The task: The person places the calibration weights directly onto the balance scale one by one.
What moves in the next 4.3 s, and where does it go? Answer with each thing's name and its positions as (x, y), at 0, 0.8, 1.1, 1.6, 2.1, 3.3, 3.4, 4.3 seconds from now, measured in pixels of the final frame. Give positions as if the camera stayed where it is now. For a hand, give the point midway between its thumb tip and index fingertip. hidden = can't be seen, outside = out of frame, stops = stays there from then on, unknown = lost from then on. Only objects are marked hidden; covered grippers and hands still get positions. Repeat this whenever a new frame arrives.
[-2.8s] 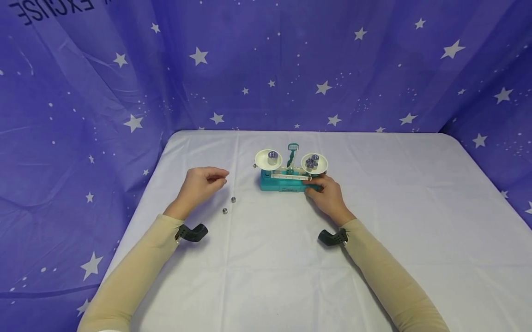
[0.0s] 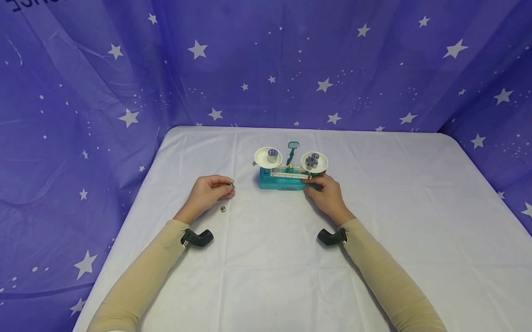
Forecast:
small metal calibration weight: (233, 186) (236, 174) (242, 161) (251, 148) (259, 145) (266, 152) stops
left hand: (229, 186) (233, 173) (239, 161) (249, 148) (258, 144) (264, 150) (265, 151) (260, 147)

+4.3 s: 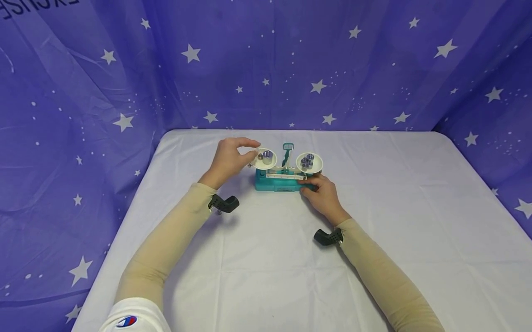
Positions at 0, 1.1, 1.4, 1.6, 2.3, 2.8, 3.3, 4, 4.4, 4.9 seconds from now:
small metal calibration weight: (219, 213) (219, 213) (219, 213) (219, 211) (220, 211) (221, 210) (221, 210) (216, 202) (213, 203) (216, 195)
left hand: (255, 149) (213, 203) (214, 209) (214, 209) (217, 210) (219, 210) (219, 210) (213, 203) (210, 201) (213, 194)

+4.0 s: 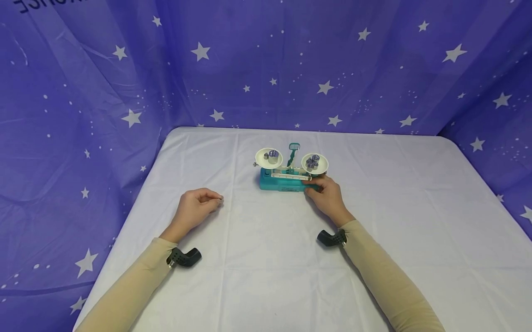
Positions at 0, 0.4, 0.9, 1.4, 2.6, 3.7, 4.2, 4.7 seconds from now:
small metal calibration weight: (221, 200) (218, 201) (221, 193) (223, 180) hidden hidden hidden hidden
left hand: (218, 201) (215, 199) (218, 192) (220, 178) (264, 155) (268, 155) stops

